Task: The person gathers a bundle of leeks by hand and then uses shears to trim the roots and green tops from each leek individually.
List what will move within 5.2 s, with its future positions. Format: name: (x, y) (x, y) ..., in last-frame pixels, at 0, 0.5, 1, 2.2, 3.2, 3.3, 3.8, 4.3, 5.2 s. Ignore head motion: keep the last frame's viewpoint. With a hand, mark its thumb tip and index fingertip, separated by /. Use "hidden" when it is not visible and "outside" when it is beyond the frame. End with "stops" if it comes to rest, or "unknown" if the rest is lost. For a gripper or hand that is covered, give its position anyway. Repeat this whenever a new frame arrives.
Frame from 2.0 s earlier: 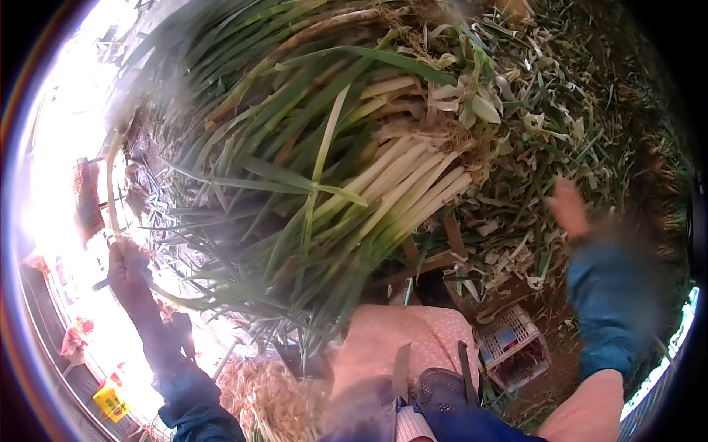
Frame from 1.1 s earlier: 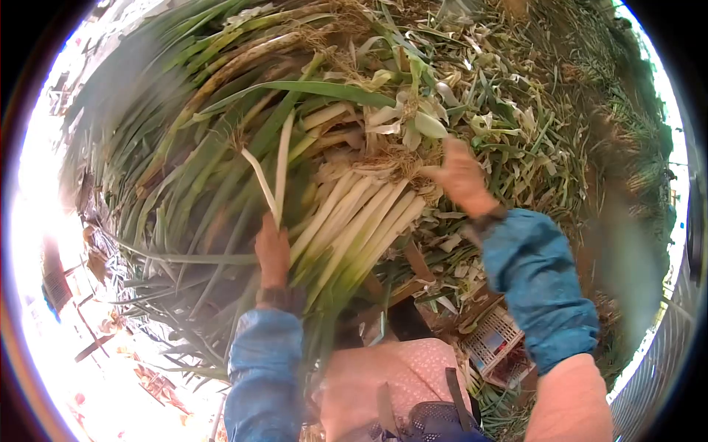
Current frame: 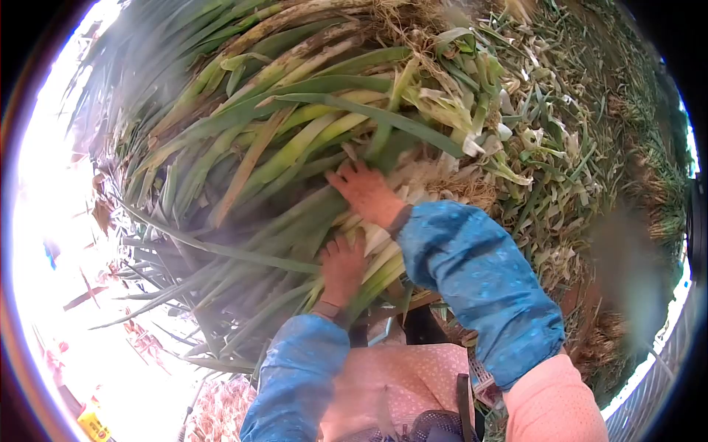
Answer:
bundle of peeled leeks: (360, 260) (359, 234) (344, 232) (381, 232) (361, 240) (363, 239) (373, 248) (364, 263) (363, 278)
single peeled leek: (381, 236) (376, 245) (376, 245) (489, 236) (349, 221) (349, 218) hidden hidden hidden
loose green leek leaves: (371, 149) (577, 158) (549, 130) hidden hidden hidden hidden hidden hidden
left hand: (366, 257)/(359, 230) (364, 257)/(360, 230) (328, 229)/(304, 218) (437, 253)/(428, 252) (346, 249)/(313, 219) (345, 232)/(312, 207) (363, 253)/(335, 232) (375, 271)/(351, 253) (388, 286)/(360, 265)
right hand: (350, 197)/(333, 173) (632, 190)/(640, 182) (418, 170)/(417, 170) (587, 191)/(579, 190) (453, 188)/(456, 164) (434, 211)/(433, 189) (468, 202)/(473, 189) (411, 210)/(425, 197) (536, 183)/(542, 180)

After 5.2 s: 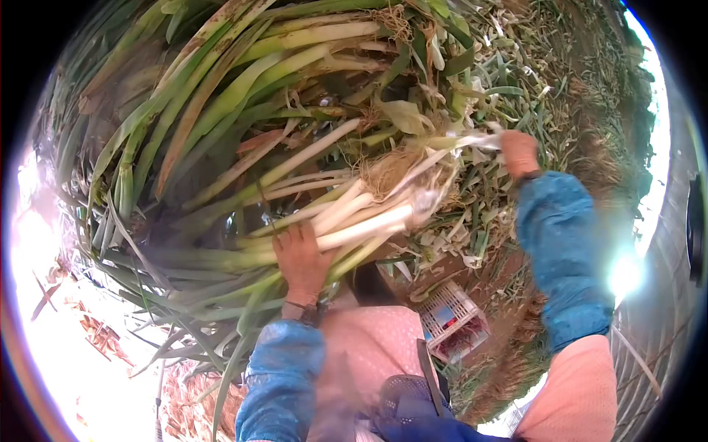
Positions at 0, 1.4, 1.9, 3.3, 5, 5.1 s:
bundle of peeled leeks: (310, 238) (323, 237) (321, 242) (293, 229) (297, 239) (299, 236)
broken leek with green top: hidden hidden hidden hidden (387, 89) (442, 64)
left hand: (338, 245)/(306, 223) (344, 251)/(316, 222) (346, 256)/(316, 229) (300, 211)/(289, 199) (306, 225)/(298, 219) (304, 223)/(296, 218)
right hand: (495, 143)/(501, 140) (515, 166)/(518, 159) (386, 182)/(388, 176) (369, 168)/(370, 164) (480, 86)/(478, 77) (532, 109)/(530, 110)

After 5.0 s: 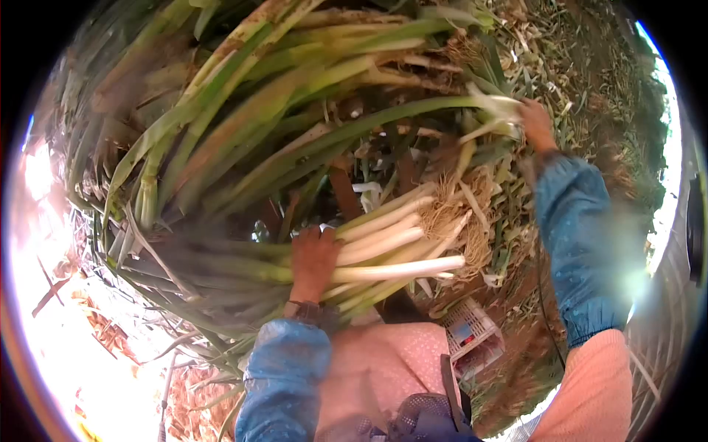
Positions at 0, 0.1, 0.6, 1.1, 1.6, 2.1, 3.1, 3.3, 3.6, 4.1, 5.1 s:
bundle of peeled leeks: (332, 260) (334, 257) (345, 255) (341, 257) (340, 258) (337, 261) (347, 265) (358, 275) (361, 280) (367, 276) (371, 275)
broken leek with green top: (426, 106) (479, 83) (501, 138) (570, 183) (487, 224) (492, 158) hidden hidden hidden hidden hidden
peeled leek with roots: hidden hidden hidden hidden hidden hidden hidden (392, 226) (393, 231) (394, 231) (428, 191)
left hand: (341, 245)/(333, 239) (340, 243)/(331, 238) (339, 239)/(330, 236) (332, 241)/(333, 233) (324, 238)/(331, 228) (329, 240)/(329, 238) (334, 253)/(334, 248) (350, 260)/(343, 257) (356, 265)/(351, 262) (358, 263)/(350, 259) (361, 261)/(353, 257)
right hand: (518, 109)/(516, 99) (564, 132)/(562, 132) (532, 182)/(528, 179) (591, 238)/(581, 238) (539, 269)/(539, 274) (515, 199)/(531, 164) (510, 167)/(506, 172) (461, 196)/(464, 196) (560, 170)/(560, 173) (464, 204)/(467, 200) (517, 168)/(517, 165)

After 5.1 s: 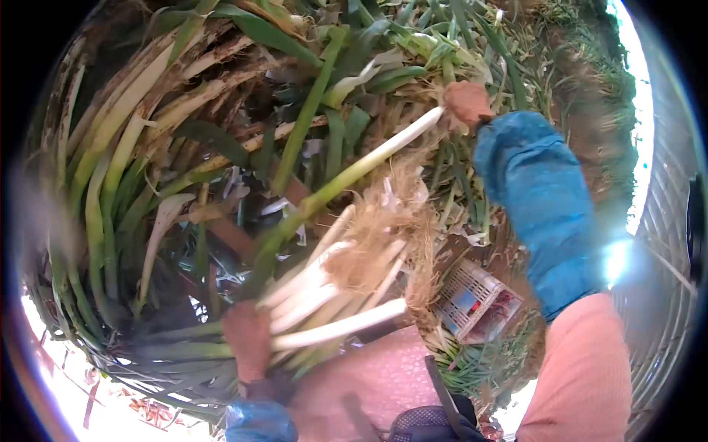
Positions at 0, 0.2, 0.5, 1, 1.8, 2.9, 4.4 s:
bundle of peeled leeks: (282, 323) (283, 325) (282, 327) (275, 315) (259, 324) (275, 314) (286, 310)
peeled leek with roots: (337, 185) (318, 204) (266, 250) (291, 267) hidden hidden hidden
wilted yellowish leek leaf: (160, 227) (160, 227) (160, 227) (160, 227) (164, 272) (449, 14) hidden
left hand: (264, 313)/(256, 310) (261, 312)/(254, 310) (268, 309)/(258, 290) (285, 291)/(264, 285) (281, 293)/(260, 284) (281, 287)/(261, 279) (284, 291)/(263, 278)
right hand: (444, 108)/(443, 105) (417, 142)/(409, 140) (369, 214)/(368, 208) (391, 187)/(391, 186) (195, 248)/(187, 240) (513, 59)/(519, 58) (379, 174)/(383, 170)

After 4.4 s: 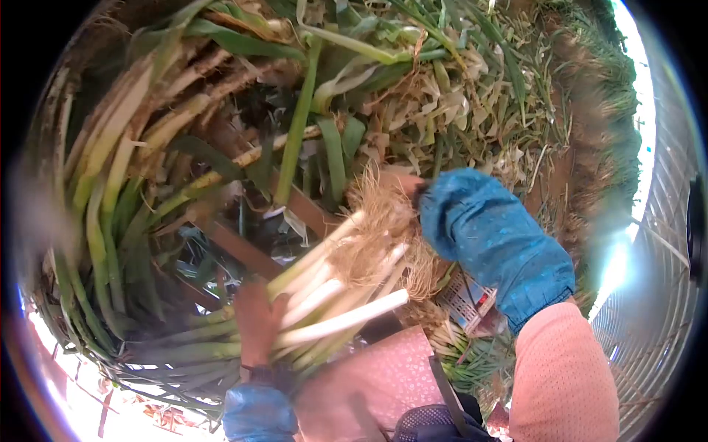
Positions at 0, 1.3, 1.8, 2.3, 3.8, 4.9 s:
bundle of peeled leeks: (288, 315) (279, 312) (281, 307) (286, 301) (312, 287) (288, 319)
left hand: (284, 296)/(264, 285) (278, 286)/(260, 281) (265, 273)/(249, 257) (265, 278)/(252, 264) (332, 314)/(314, 274) (297, 305)/(272, 295)
right hand: (375, 173)/(380, 168) (359, 185)/(349, 178) (403, 237)/(410, 222) (393, 202)/(395, 195) (420, 202)/(427, 194) (392, 188)/(384, 183)

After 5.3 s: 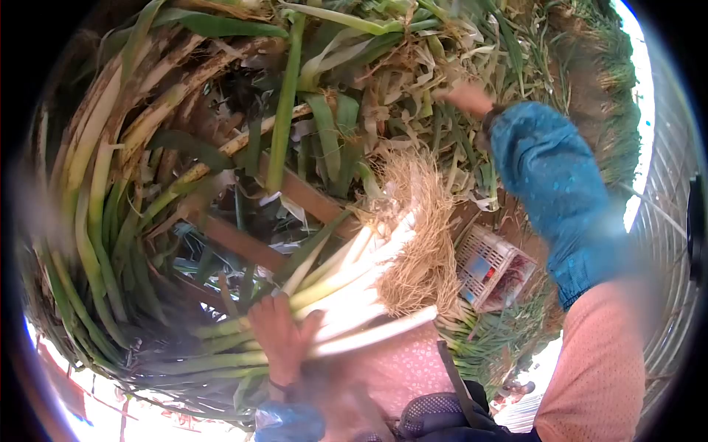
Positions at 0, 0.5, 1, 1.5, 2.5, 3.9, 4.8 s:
bundle of peeled leeks: (304, 320) (304, 330) (296, 336) (285, 346) (266, 317) (272, 321) (276, 311)
long dark green leek leaf: (310, 249) (377, 129) hidden hidden hidden hidden hidden
left hand: (320, 311)/(287, 304) (328, 324)/(290, 313) (323, 328)/(289, 320) (323, 335)/(290, 326) (285, 297)/(261, 285) (282, 284)/(248, 277) (325, 327)/(322, 318)
right hand: (432, 96)/(448, 98) (493, 48)/(493, 47) (471, 106)/(471, 103) (297, 280)/(299, 275) (297, 237)/(285, 222) (220, 297)/(235, 255) (215, 309)/(234, 281)

